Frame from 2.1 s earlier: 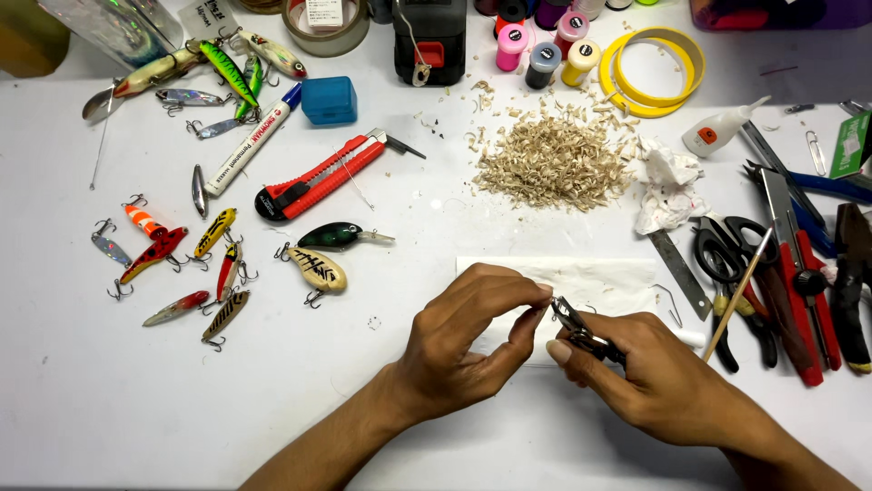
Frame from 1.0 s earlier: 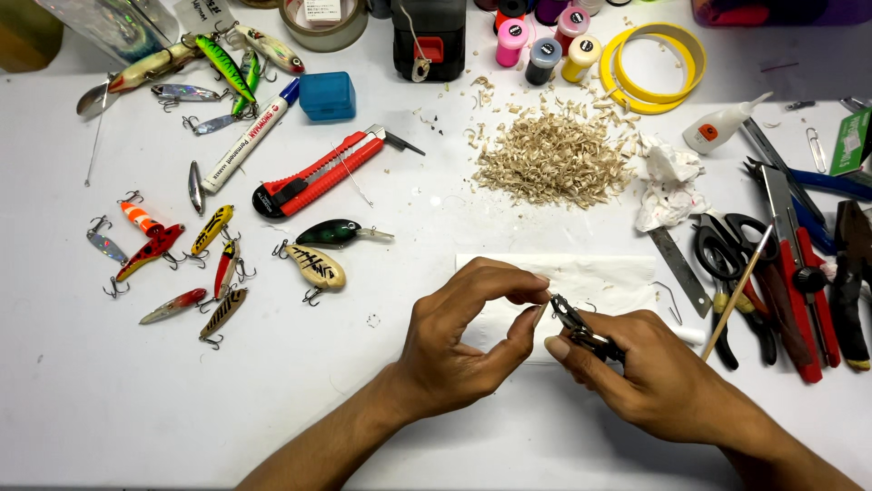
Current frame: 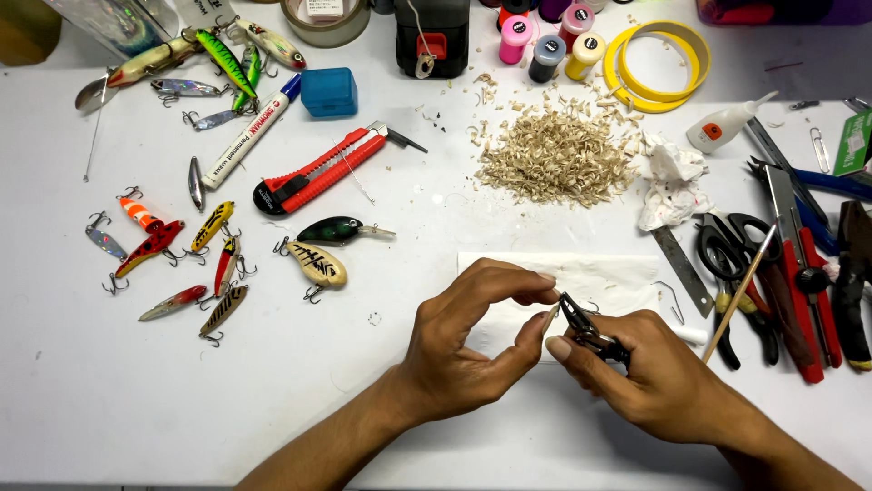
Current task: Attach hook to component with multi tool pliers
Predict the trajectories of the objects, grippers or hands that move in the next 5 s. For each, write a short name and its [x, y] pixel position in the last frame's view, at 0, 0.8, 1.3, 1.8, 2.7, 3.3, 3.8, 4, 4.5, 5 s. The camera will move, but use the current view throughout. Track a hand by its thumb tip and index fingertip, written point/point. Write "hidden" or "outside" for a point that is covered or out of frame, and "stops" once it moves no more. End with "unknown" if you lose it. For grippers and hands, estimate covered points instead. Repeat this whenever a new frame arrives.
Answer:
metal multi-tool pliers with dark handles: [585, 329] [639, 291] [671, 263] [670, 260] [657, 268] [608, 310] [604, 313] [604, 312] [636, 320] [613, 332]
small treble hook: hidden [561, 304] [561, 304] [561, 304] [560, 295] [543, 303] [539, 304] [544, 300] [561, 302] [542, 305]
tiny metal split ring: [561, 295] [615, 255] [652, 226] [647, 219] [632, 227] [584, 275] [600, 275] [603, 276] [658, 273] [623, 291]
left hand: [549, 314]/[545, 282] [522, 279]/[528, 260] [540, 299]/[557, 281] [536, 298]/[580, 293] [543, 295]/[567, 290] [532, 309]/[542, 296] [525, 314]/[535, 299] [525, 313]/[533, 283] [546, 318]/[546, 302] [525, 318]/[522, 306]
right hand: [552, 347]/[587, 384] [605, 304]/[644, 333] [639, 275]/[682, 312] [642, 270]/[681, 303] [628, 277]/[673, 309] [578, 314]/[613, 338] [550, 318]/[549, 324] [548, 317]/[548, 321] [566, 321]/[561, 324] [558, 325]/[568, 362]

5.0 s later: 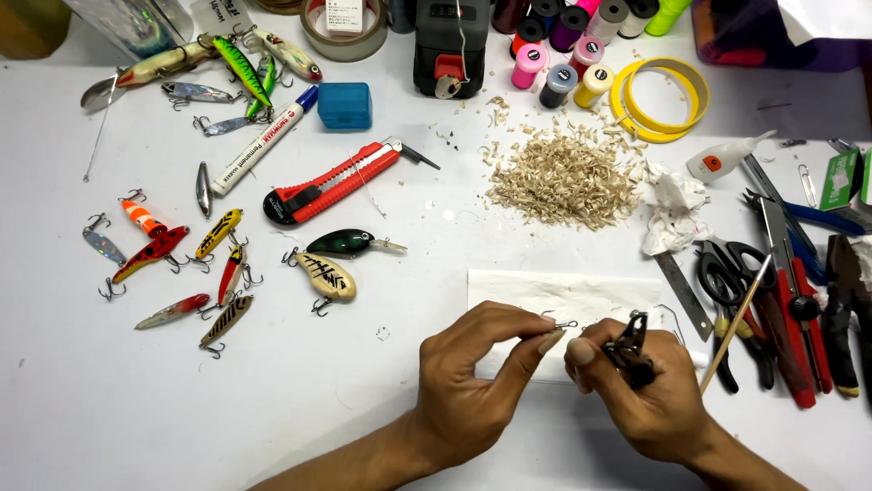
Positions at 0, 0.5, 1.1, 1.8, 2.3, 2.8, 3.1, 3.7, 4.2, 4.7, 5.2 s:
metal multi-tool pliers with dark handles: [628, 353] [585, 359] [579, 359] [575, 353] [571, 350] [578, 342] [582, 339] [581, 337] [584, 342] [585, 355] [587, 357]
tiny metal split ring: [638, 314] [577, 321] [569, 320] [562, 313] [557, 310] [551, 313] [549, 313] [552, 310] [557, 308] stops
left hand: [550, 338]/[548, 326] [543, 347]/[550, 333] [532, 345]/[551, 327] [550, 350]/[553, 322] [537, 339]/[550, 320] [542, 332]/[550, 321] [541, 332]/[547, 317] stops
right hand: [575, 345]/[581, 382] [547, 360]/[567, 403] [544, 365]/[569, 410] [548, 361]/[569, 402] [545, 357]/[565, 395] [591, 350]/[596, 354] [595, 339]/[607, 349] [589, 348]/[600, 348] [568, 349]/[587, 358] [559, 368]/[577, 415] [558, 375]/[569, 421]

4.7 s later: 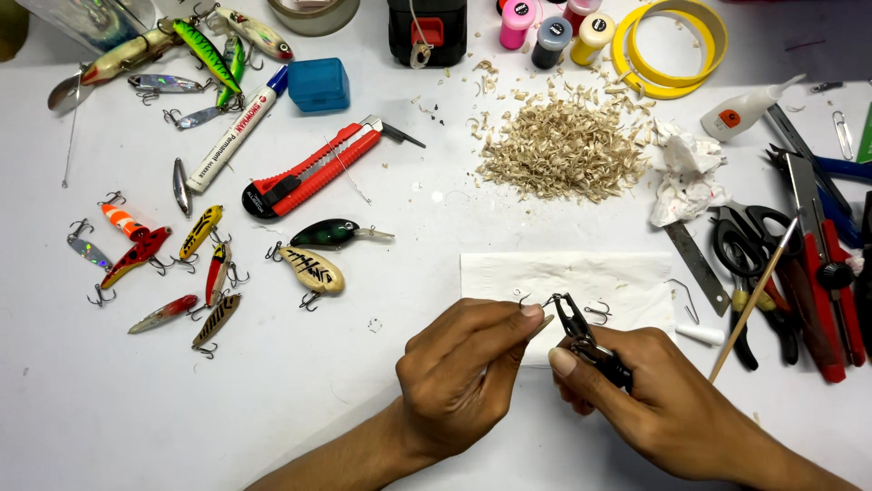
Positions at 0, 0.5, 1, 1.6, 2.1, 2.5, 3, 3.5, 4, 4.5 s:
metal multi-tool pliers with dark handles: [583, 341] [584, 343] [655, 340] [636, 331] [623, 328] [621, 327] [620, 329] [621, 335] [620, 344] [619, 357]
small treble hook: [545, 303] [541, 300] [540, 291] [553, 315] [558, 323] [556, 323] [558, 328] [558, 334] [553, 343] [552, 354]
tiny metal split ring: [556, 296] [551, 294] [553, 288] [565, 317] [571, 326] [569, 327] [572, 331] [572, 339] [566, 351] [565, 363]
left hand: [526, 323]/[534, 311] [523, 317]/[528, 306] [522, 301]/[528, 290] [527, 317]/[537, 305] [534, 327]/[545, 317] [536, 326]/[545, 316] [538, 328]/[547, 319] [539, 330]/[549, 319] [536, 330]/[547, 325] [541, 340]/[548, 338]
right hand: [555, 356]/[575, 403] [551, 365]/[566, 412] [605, 341]/[578, 353] [606, 311]/[617, 287] [605, 299]/[619, 299] [606, 299]/[618, 298] [612, 303]/[619, 298] [604, 307]/[628, 311] [616, 327]/[621, 321] [633, 355]/[618, 340]

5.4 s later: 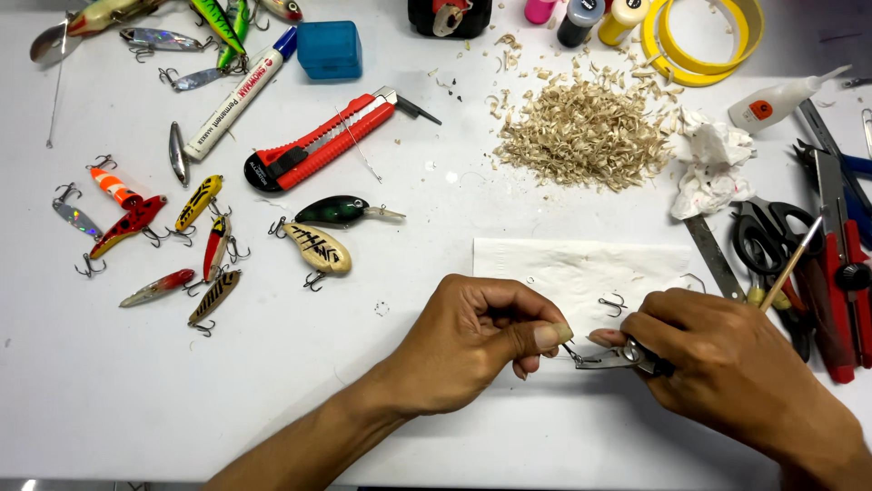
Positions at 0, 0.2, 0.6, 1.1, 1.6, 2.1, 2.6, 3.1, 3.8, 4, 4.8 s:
metal multi-tool pliers with dark handles: [628, 356] [630, 373] [635, 375] [638, 352] [634, 397] [652, 367] [645, 355] [639, 359] [651, 412] [649, 372] [638, 355]
small treble hook: [568, 349] [573, 364] [576, 366] [578, 346] [580, 387] [577, 359] [577, 349] [578, 354] [573, 384] [572, 365] [571, 344]
tiny metal split ring: [578, 360] [580, 374] [587, 378] [588, 355] [587, 396] [589, 369] [589, 357] [587, 362] [584, 397] [586, 378] [585, 354]
left hand: [559, 332]/[562, 335] [569, 347]/[571, 347] [567, 349]/[572, 348] [562, 332]/[567, 329] [569, 367]/[577, 370] [563, 344]/[569, 342] [561, 334]/[566, 332] [564, 336]/[569, 338] [560, 364]/[568, 361] [560, 348]/[563, 346] [556, 330]/[560, 325]
right hand: [641, 357]/[626, 341] [625, 371]/[642, 374] [630, 380]/[614, 363] [653, 354]/[631, 318] [613, 412]/[637, 412] [647, 378]/[623, 326] [651, 352]/[635, 328] [631, 354]/[639, 342] [628, 420]/[612, 386] [652, 367]/[634, 338] [626, 318]/[643, 328]

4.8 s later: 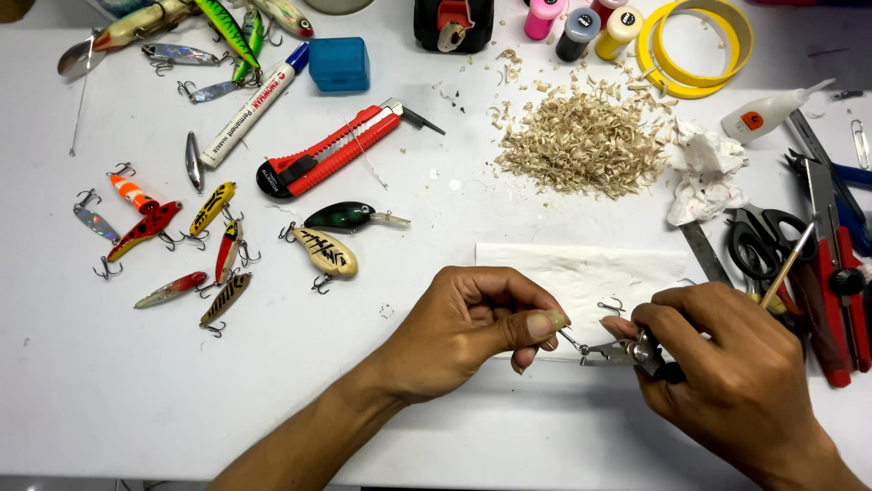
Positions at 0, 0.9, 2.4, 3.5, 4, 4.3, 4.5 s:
metal multi-tool pliers with dark handles: [635, 352] [633, 376] [632, 358] [638, 341] [641, 349] [640, 370] [638, 368]
small treble hook: [570, 340] [571, 368] [570, 347] [575, 330] [576, 342] [580, 366] [577, 368]
tiny metal split ring: [583, 351] [581, 380] [583, 358] [591, 338] [592, 349] [593, 375] [591, 377]
left hand: [554, 325]/[559, 322] [564, 350]/[568, 350] [555, 332]/[560, 329] [557, 321]/[562, 318] [560, 328]/[565, 323] [568, 348]/[570, 348] [566, 349]/[569, 349]
right hand: [622, 316]/[640, 326] [619, 366]/[617, 364] [637, 356]/[618, 323] [617, 313]/[633, 313] [632, 324]/[639, 333] [623, 361]/[625, 351] [623, 356]/[622, 345]

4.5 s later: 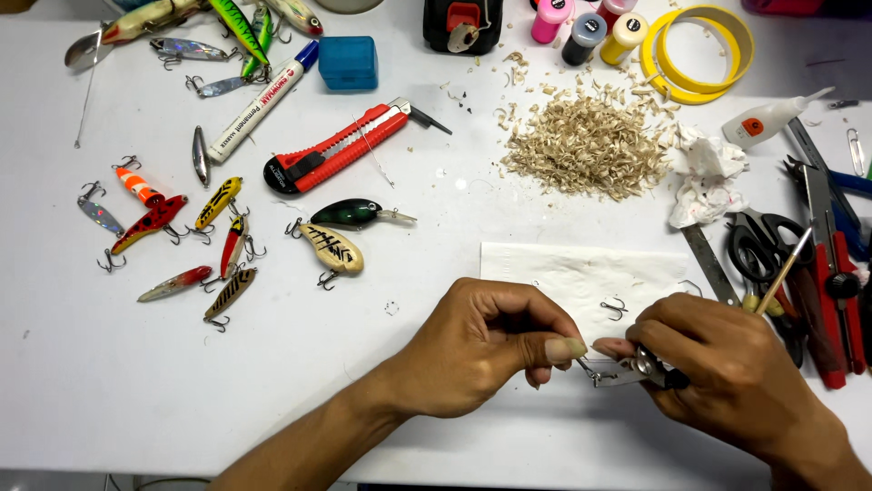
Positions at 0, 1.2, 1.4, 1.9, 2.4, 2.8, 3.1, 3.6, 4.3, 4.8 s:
metal multi-tool pliers with dark handles: [642, 368] [648, 341] [685, 315] [684, 297] [680, 296] [659, 300] [645, 304] [645, 300] [689, 289] [652, 301]
small treble hook: [586, 366] [564, 326] [534, 290] [507, 259] [498, 268] stops
small treble hook: [614, 308] [614, 308] [614, 308] [614, 308] [614, 308] [614, 308] [614, 308] [607, 302] [594, 291] [579, 277]
tiny metal split ring: [597, 376] [565, 332] [554, 319] [531, 292] [515, 272] [511, 276] [513, 281] [518, 290] hidden hidden
left hand: [574, 347]/[577, 348] [546, 316]/[557, 316] [518, 284]/[533, 287] [497, 260]/[515, 253] [484, 265]/[505, 263] [481, 273]/[499, 260] [526, 282]/[531, 271] [530, 266]/[529, 256] [586, 313]/[584, 294] [562, 292]/[562, 281]
right hand: [627, 357]/[626, 345] [648, 349]/[633, 315] [653, 323]/[663, 295] [660, 313]/[668, 291] [651, 309]/[660, 287] [666, 310]/[645, 289] [639, 315]/[632, 300] [629, 309]/[632, 301] [613, 293]/[600, 295] [599, 300]/[583, 291]

